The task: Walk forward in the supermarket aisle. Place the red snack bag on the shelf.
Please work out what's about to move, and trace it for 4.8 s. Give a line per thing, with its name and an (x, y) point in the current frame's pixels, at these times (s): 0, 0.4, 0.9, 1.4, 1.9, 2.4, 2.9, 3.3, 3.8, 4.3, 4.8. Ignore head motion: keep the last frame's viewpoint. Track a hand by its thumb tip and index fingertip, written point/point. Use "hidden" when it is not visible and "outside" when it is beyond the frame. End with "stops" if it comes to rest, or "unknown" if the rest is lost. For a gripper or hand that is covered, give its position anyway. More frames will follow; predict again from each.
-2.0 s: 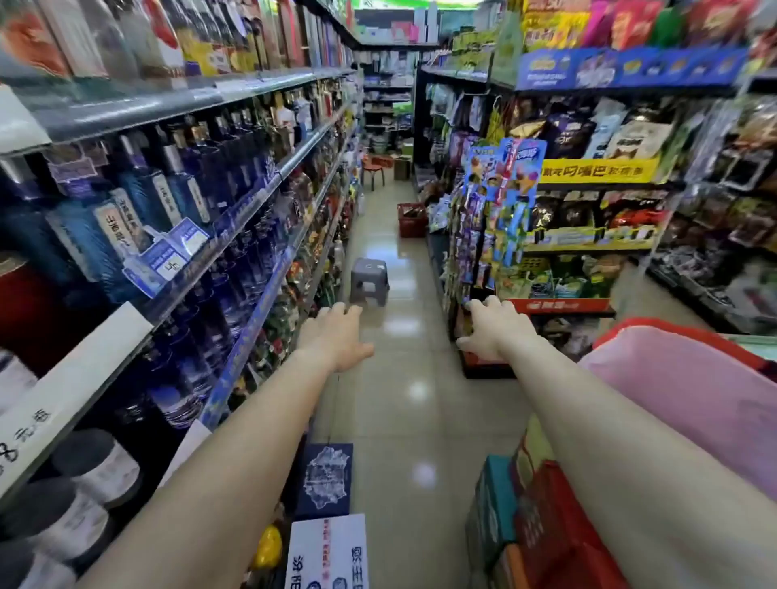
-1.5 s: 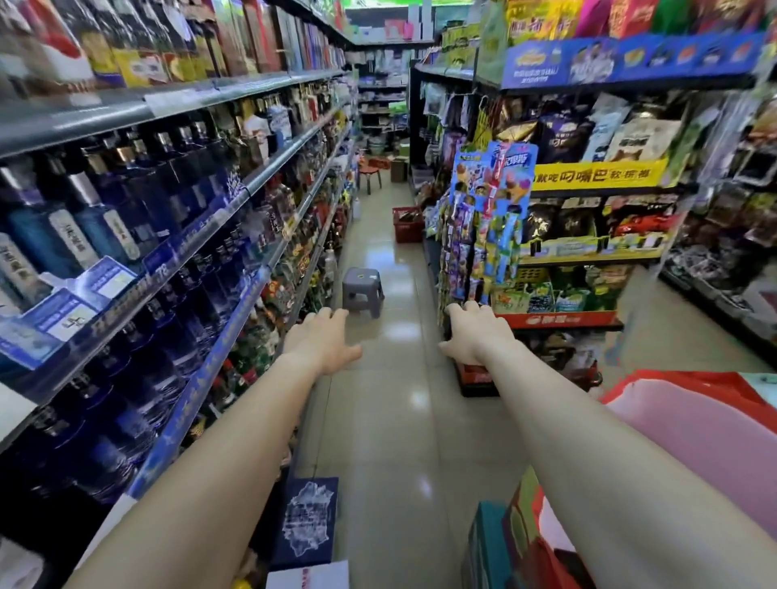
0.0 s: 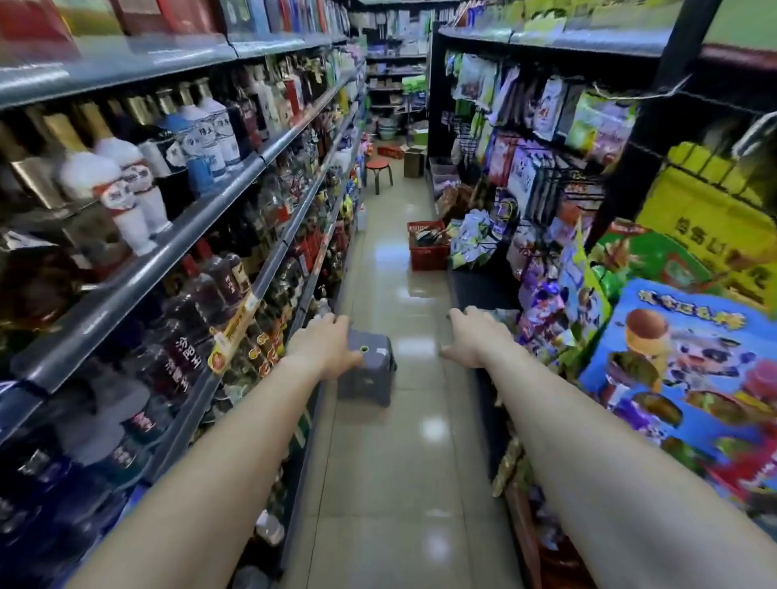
left hand: (363, 351)/(347, 323) (364, 259)/(354, 241) (398, 211)/(393, 201) (440, 186)/(435, 180) (474, 189)/(481, 184) (472, 206)/(488, 207) (477, 280)/(491, 279) (477, 313)/(493, 309) (471, 322)/(488, 319) (495, 359)/(510, 361) (500, 363)/(515, 365)
right hand: (441, 350)/(453, 321) (415, 260)/(429, 244) (435, 214)/(447, 205) (468, 190)/(479, 187) (493, 195)/(508, 196) (483, 212)/(501, 219) (484, 295)/(501, 302) (480, 333)/(496, 340) (469, 346)/(486, 353) (493, 391)/(505, 400) (505, 390)/(514, 394)

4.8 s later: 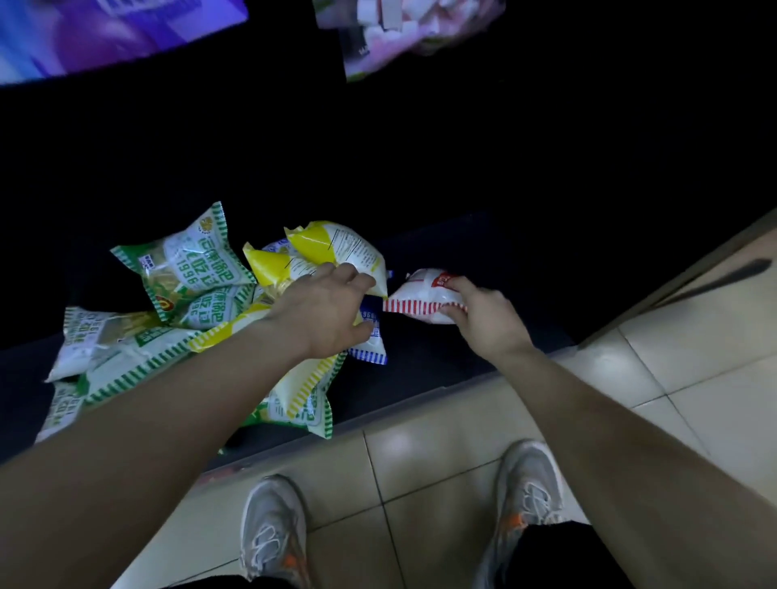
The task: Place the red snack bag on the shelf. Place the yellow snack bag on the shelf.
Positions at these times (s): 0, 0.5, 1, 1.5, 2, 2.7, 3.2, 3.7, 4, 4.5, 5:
red snack bag: (425, 295) (465, 327) (480, 239) (491, 197) (488, 189) (480, 184) stops
yellow snack bag: (340, 251) (340, 251) (340, 251) (340, 251) (340, 251) (338, 250) (349, 233) (421, 264) (449, 261) (481, 269) (490, 229)
left hand: (375, 319)/(371, 273) (449, 341)/(446, 280) (475, 246)/(458, 212) (487, 201)/(474, 173) (477, 190)/(467, 142) (301, 283)/(292, 238) (291, 279)/(279, 235) (381, 268)/(369, 180) (422, 272)/(414, 220) (464, 266)/(451, 195) (487, 230)/(467, 196)
right hand: (445, 307)/(449, 285) (478, 291)/(477, 297) (520, 263)/(530, 241) (509, 312)/(512, 298) (497, 306)/(498, 291) (364, 288)/(369, 250) (385, 246)/(382, 223) (467, 232)/(452, 228) (482, 220)/(483, 205) (497, 284)/(501, 241) (527, 267)/(550, 232)

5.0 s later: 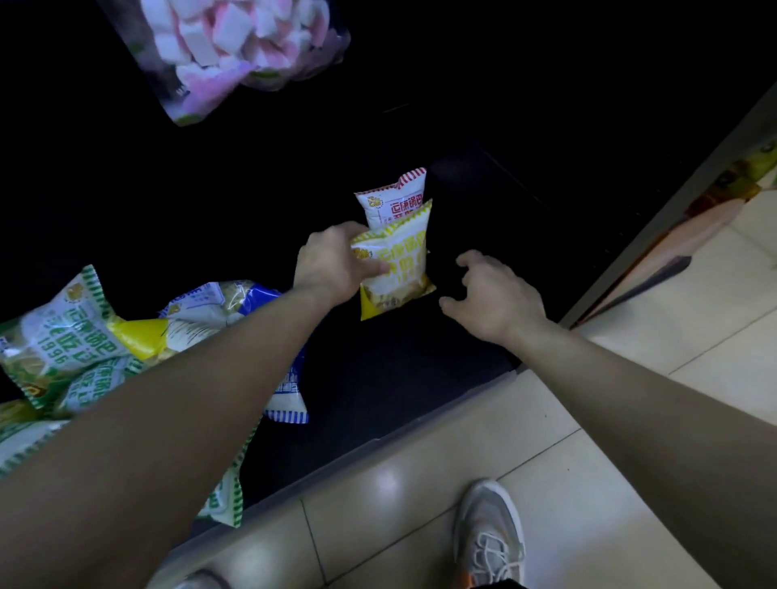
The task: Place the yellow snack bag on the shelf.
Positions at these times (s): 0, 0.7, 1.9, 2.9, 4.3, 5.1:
yellow snack bag: (395, 262) (418, 239) stops
yellow snack bag: (160, 339) (160, 339) (162, 355) (256, 371) (449, 283) (443, 278)
left hand: (391, 264)/(367, 230) (392, 248)/(366, 203) (41, 394)/(5, 319) (214, 380)/(180, 279) (443, 285)/(412, 240) (65, 469)/(64, 395)
right hand: (437, 299)/(458, 258) (416, 332)/(427, 296) (199, 343)/(190, 307) (279, 379)/(286, 288) (471, 373)/(479, 326) (207, 446)/(221, 378)

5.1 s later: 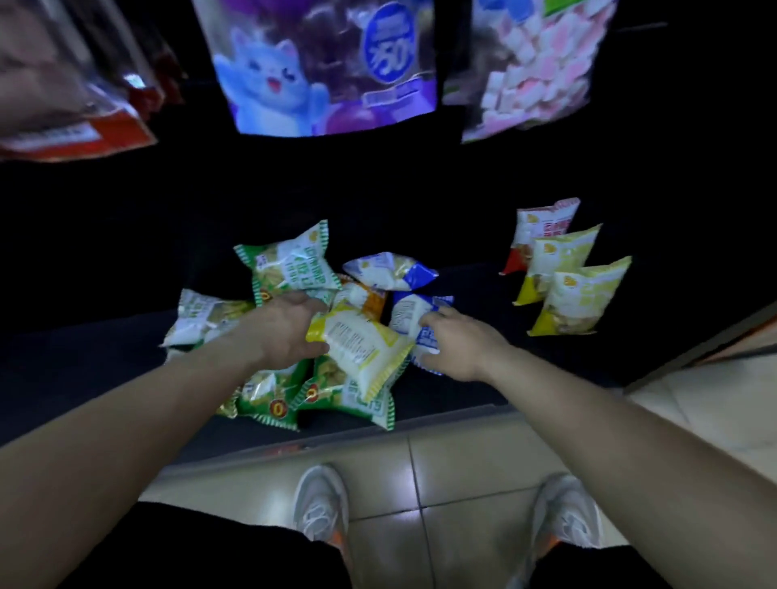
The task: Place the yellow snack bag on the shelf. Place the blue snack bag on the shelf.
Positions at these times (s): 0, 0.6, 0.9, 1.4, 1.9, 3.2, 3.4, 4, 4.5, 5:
yellow snack bag: (362, 347) (339, 323) (383, 327) (370, 330) (425, 292) (616, 329) (616, 334) (605, 331) stops
blue snack bag: (416, 322) (416, 322) (416, 322) (416, 322) (416, 322) (416, 322) (416, 322) (416, 322) (416, 322) (422, 307)
left hand: (330, 344)/(326, 299) (308, 338)/(298, 294) (307, 335)/(298, 291) (319, 339)/(313, 295) (422, 321)/(404, 261) (609, 338)/(587, 297) (611, 341)/(584, 303) (446, 333)/(434, 293) (357, 348)/(349, 312) (364, 336)/(359, 300)
right hand: (415, 357)/(419, 317) (372, 346)/(372, 314) (412, 292)/(412, 292) (385, 335)/(400, 304) (427, 298)/(433, 227) (644, 366)/(658, 332) (630, 377)/(641, 350) (542, 340)/(546, 303) (418, 379)/(424, 336) (440, 311)/(439, 301)

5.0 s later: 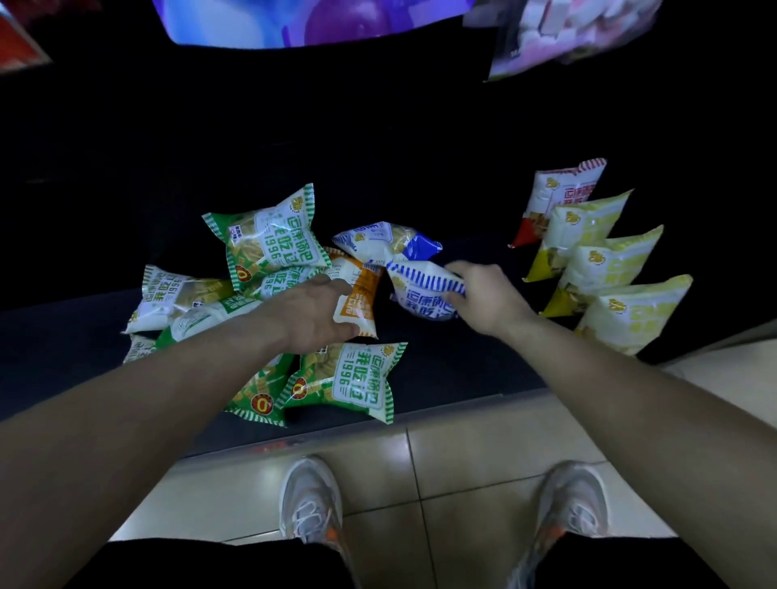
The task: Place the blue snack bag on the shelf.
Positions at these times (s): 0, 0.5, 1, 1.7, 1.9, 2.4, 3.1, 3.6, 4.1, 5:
blue snack bag: (426, 289) (444, 305) (512, 315) (514, 211) (512, 206) (526, 215) (523, 217) (499, 208) (490, 201) (490, 201)
blue snack bag: (386, 243) (386, 243) (386, 243) (386, 243) (386, 243) (386, 243) (386, 243) (386, 243) (386, 243) (388, 226)
left hand: (359, 326)/(353, 282) (376, 319)/(370, 270) (493, 305)/(487, 253) (497, 211)/(488, 187) (493, 205)/(483, 178) (411, 250)/(401, 212) (504, 221)/(512, 196) (480, 187)/(480, 174) (373, 253)/(365, 220) (332, 244)/(315, 205)
right hand: (447, 293)/(445, 282) (456, 312)/(461, 271) (528, 310)/(519, 249) (597, 305)/(595, 274) (585, 304)/(583, 271) (531, 282)/(534, 247) (572, 277)/(579, 245) (550, 282)/(555, 255) (453, 265)/(456, 235) (417, 223)/(420, 206)

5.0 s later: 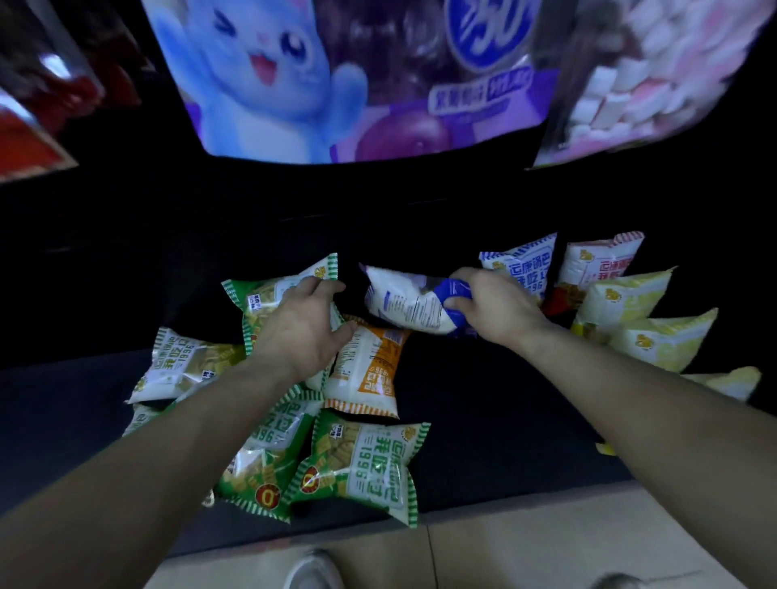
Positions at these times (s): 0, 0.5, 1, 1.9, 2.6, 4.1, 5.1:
blue snack bag: (415, 301) (529, 449) (589, 471) (668, 438) (643, 430) (573, 399) (559, 318)
left hand: (356, 321)/(339, 278) (478, 418)/(451, 358) (548, 451)/(515, 404) (603, 420)/(583, 349) (574, 418)/(526, 342) (552, 385)/(533, 328) (521, 323)/(505, 274)
right hand: (446, 298)/(449, 280) (563, 398)/(553, 351) (626, 462)/(646, 360) (647, 411)/(637, 345) (659, 460)/(670, 414) (685, 416)/(692, 338) (623, 409)/(619, 367)

